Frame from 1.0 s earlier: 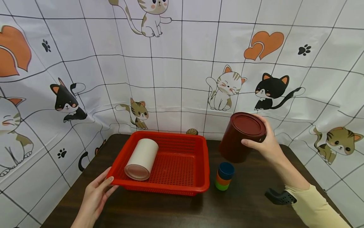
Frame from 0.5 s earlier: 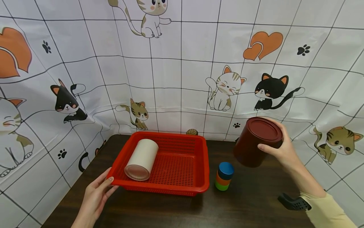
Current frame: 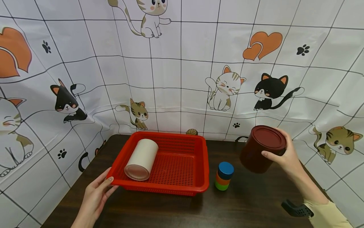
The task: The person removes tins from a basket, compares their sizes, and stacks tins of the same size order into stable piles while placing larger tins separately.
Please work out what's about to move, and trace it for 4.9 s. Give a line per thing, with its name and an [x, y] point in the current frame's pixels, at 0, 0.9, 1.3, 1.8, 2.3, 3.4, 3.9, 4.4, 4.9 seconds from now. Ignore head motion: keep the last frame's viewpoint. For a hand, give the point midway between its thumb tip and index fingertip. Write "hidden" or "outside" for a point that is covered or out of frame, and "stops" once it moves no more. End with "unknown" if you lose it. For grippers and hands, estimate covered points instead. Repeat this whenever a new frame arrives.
dark red tin: [263, 149] [262, 165] [259, 170] [258, 174] [255, 175] stops
right hand: [265, 139] [262, 154] [261, 159] [259, 162] stops

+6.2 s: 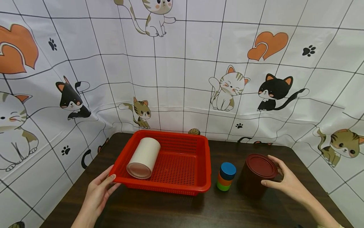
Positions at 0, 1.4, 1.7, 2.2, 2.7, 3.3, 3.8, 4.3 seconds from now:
right hand: [262, 166] [277, 156] [274, 149] [258, 138] [236, 131] [211, 128] [193, 132] [177, 137]

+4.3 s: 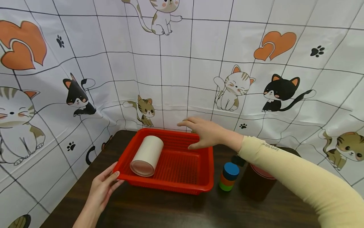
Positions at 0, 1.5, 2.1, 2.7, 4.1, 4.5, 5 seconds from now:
right hand: [181, 136] [149, 151] [145, 156] [142, 163] [139, 166] stops

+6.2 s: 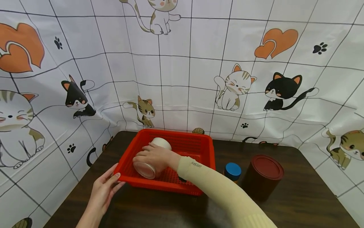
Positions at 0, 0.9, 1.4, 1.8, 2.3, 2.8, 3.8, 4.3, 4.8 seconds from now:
cream white tin: [152, 158] [154, 159] [156, 155] [157, 153] [155, 148] [155, 143] [178, 131] [193, 127] [215, 124]
right hand: [141, 168] [142, 167] [144, 157] [146, 152] [146, 145] [150, 137] [174, 123] [191, 116] [214, 112]

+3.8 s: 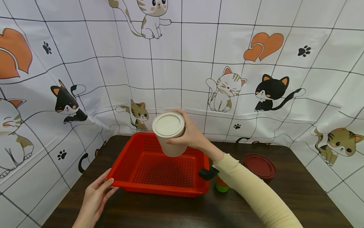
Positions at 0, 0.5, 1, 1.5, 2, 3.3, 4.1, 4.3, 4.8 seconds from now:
cream white tin: [171, 134] [185, 129] [207, 125] [235, 119] [259, 119] [303, 139] [297, 162] [296, 166] [292, 173]
right hand: [167, 126] [184, 118] [206, 114] [234, 108] [259, 108] [309, 128] [301, 149] [300, 153] [294, 162]

